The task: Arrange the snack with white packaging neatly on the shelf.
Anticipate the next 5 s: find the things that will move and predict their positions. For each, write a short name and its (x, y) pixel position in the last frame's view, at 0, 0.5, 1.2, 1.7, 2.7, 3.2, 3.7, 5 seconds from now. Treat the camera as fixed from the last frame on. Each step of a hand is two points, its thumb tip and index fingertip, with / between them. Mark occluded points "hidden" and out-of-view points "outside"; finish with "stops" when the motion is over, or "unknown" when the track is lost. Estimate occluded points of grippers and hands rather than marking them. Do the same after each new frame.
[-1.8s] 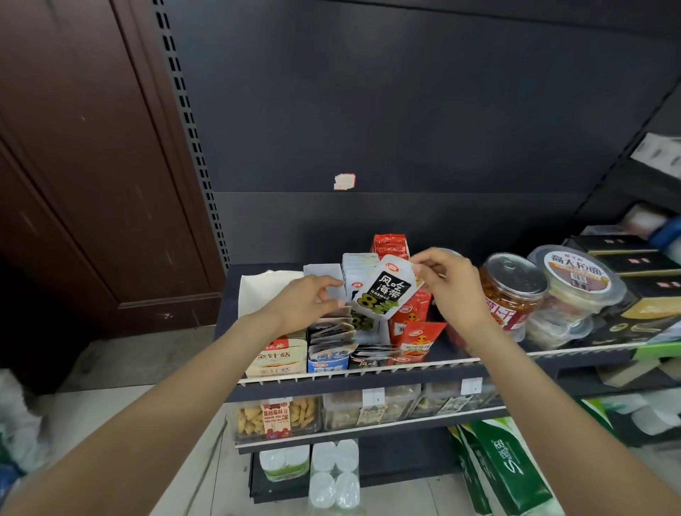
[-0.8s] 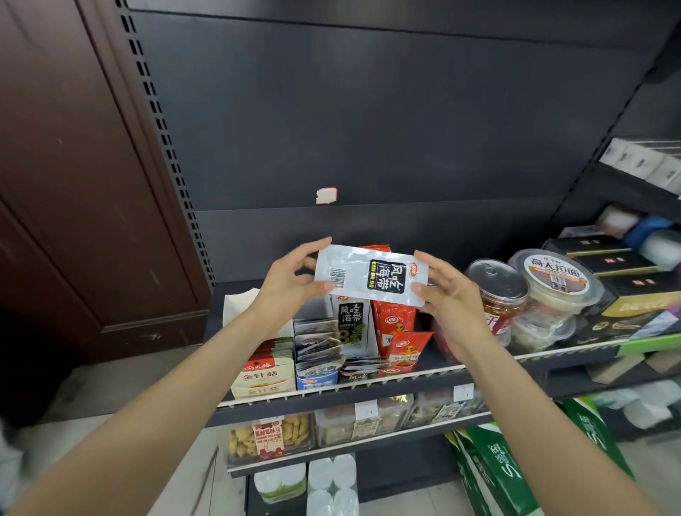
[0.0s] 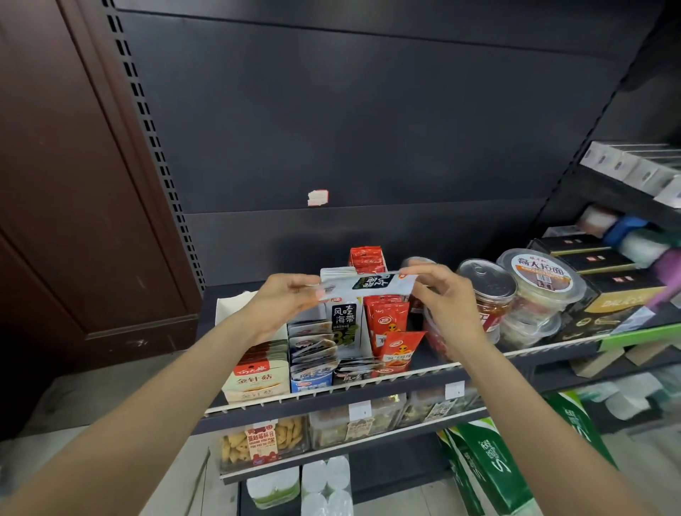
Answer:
white seaweed snack packet: (367, 284) (360, 311) (343, 321) (337, 319) stops
white seaweed snack packet: hidden hidden hidden hidden (351, 370) (364, 335) (376, 317) (366, 316)
left hand: (324, 294)/(327, 281) (326, 361)/(330, 313) (320, 355)/(329, 313) (321, 358)/(327, 316) (316, 380)/(325, 320) (324, 347)/(327, 312) (322, 315)/(326, 310) (310, 315)/(317, 273)
right hand: (405, 282)/(400, 271) (377, 286)/(374, 288) (358, 292)/(352, 292) (373, 325)/(364, 312) (364, 375)/(361, 371) (394, 321)/(387, 319) (426, 315)/(417, 308) (414, 329)/(418, 290)

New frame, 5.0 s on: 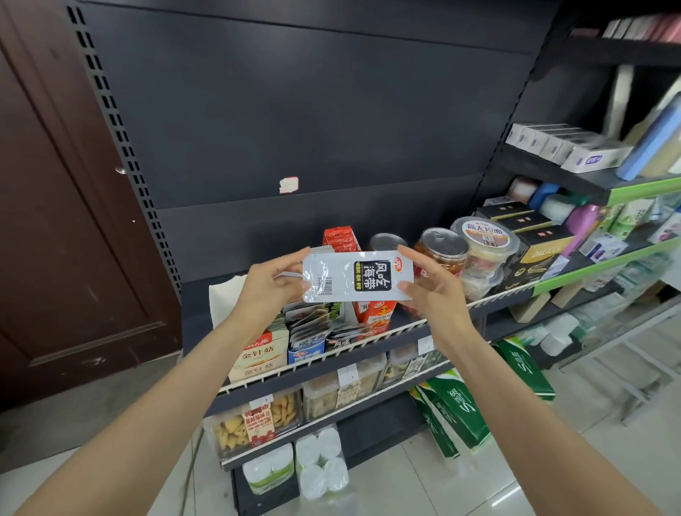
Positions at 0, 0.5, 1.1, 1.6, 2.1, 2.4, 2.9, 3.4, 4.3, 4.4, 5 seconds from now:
white seaweed snack packet: (358, 277) (358, 275) (350, 284) (332, 269) (329, 281) (328, 283) (328, 285) (329, 281) (331, 288) (331, 287) (333, 298)
bunch of blue snack packets: (308, 332) (308, 332) (308, 324) (306, 321) (306, 318) (306, 320) (307, 321) (307, 321) (309, 324) stops
left hand: (308, 283)/(310, 246) (309, 284)/(312, 267) (319, 334)/(317, 292) (315, 324)/(316, 290) (314, 322)/(316, 288) (314, 322)/(314, 289) (315, 322)/(315, 289) (314, 322)/(313, 290) (313, 321)/(312, 290) (314, 321)/(313, 291) (310, 316)/(312, 290)
right hand: (398, 282)/(399, 249) (399, 265)/(393, 258) (374, 265)/(367, 271) (341, 247)/(333, 246) (342, 266)/(333, 267) (342, 270)/(333, 271) (342, 267)/(332, 267) (340, 259)/(331, 264) (346, 272)/(336, 256) (344, 275)/(337, 263) (349, 341)/(341, 326)

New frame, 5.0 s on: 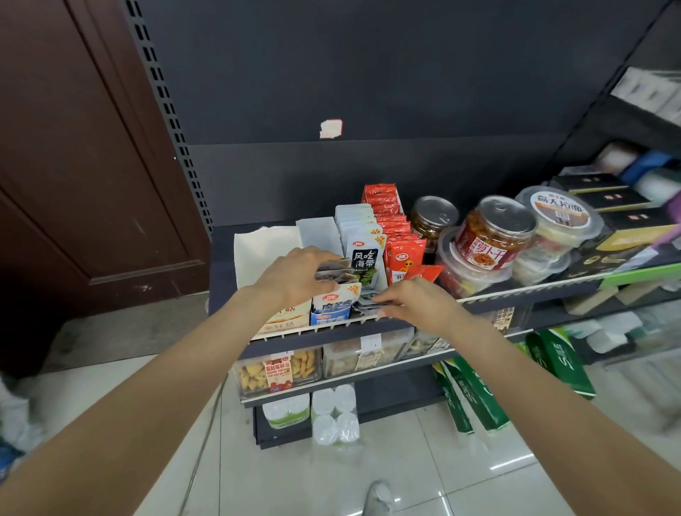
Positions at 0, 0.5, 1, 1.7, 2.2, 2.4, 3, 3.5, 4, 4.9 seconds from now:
white seaweed snack packet: (369, 301) (370, 302) (403, 251) (401, 232) (404, 242) (404, 240) (406, 234) (377, 262) (363, 256) (365, 262)
left hand: (337, 281)/(343, 253) (338, 283)/(341, 255) (353, 277)/(357, 240) (339, 222)/(350, 235) (348, 254)/(352, 207) (348, 253)/(350, 200) (351, 243)/(353, 244) (341, 293)/(337, 253) stops
right hand: (376, 313)/(370, 296) (385, 298)/(380, 296) (444, 232)/(441, 229) (462, 221)/(456, 221) (455, 253)/(465, 221) (456, 255)/(467, 221) (457, 225)/(453, 224) (393, 235)/(388, 234) (376, 231)/(372, 224) (387, 232)/(377, 236)

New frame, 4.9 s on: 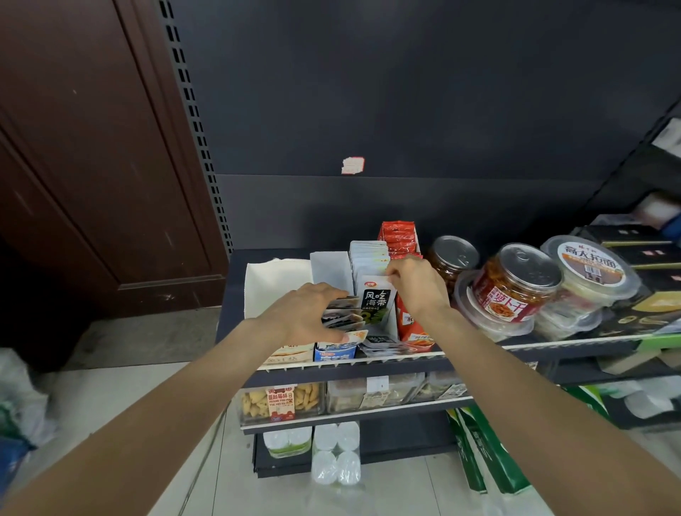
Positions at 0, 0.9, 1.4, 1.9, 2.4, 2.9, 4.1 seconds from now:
white seaweed snack packet: hidden hidden hidden hidden (379, 343) (380, 344) (416, 272)
left hand: (349, 333)/(351, 288) (348, 329)/(351, 290) (347, 331)/(351, 288) (371, 327)/(370, 265) (371, 327)/(371, 273) (369, 329)/(369, 275) (365, 286)/(369, 260)
right hand: (399, 273)/(389, 276) (387, 275)/(385, 254) (396, 278)/(384, 278) (387, 276)/(383, 271) (388, 348)/(388, 334) (402, 342)/(397, 343) (452, 250)/(452, 251)

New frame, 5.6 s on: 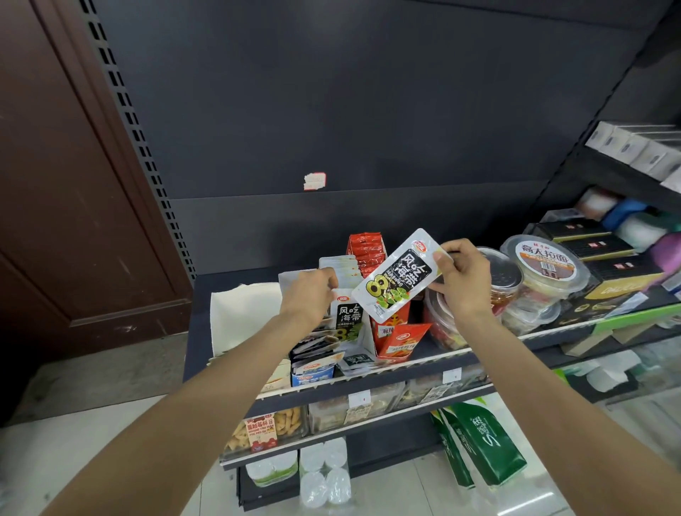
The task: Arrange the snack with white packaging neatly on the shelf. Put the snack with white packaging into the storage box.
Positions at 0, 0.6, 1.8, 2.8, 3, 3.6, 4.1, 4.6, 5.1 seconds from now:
white seaweed snack packet: (348, 316) (353, 332) hidden hidden hidden hidden hidden hidden hidden
white seaweed snack packet: (399, 276) (413, 269) (457, 317) outside outside outside outside outside outside
left hand: (328, 289)/(333, 288) (335, 311)/(344, 312) (394, 314)/(395, 316) outside outside outside outside outside outside
right hand: (439, 251)/(438, 254) (456, 250)/(454, 252) (521, 314)/(525, 319) outside outside outside outside outside outside

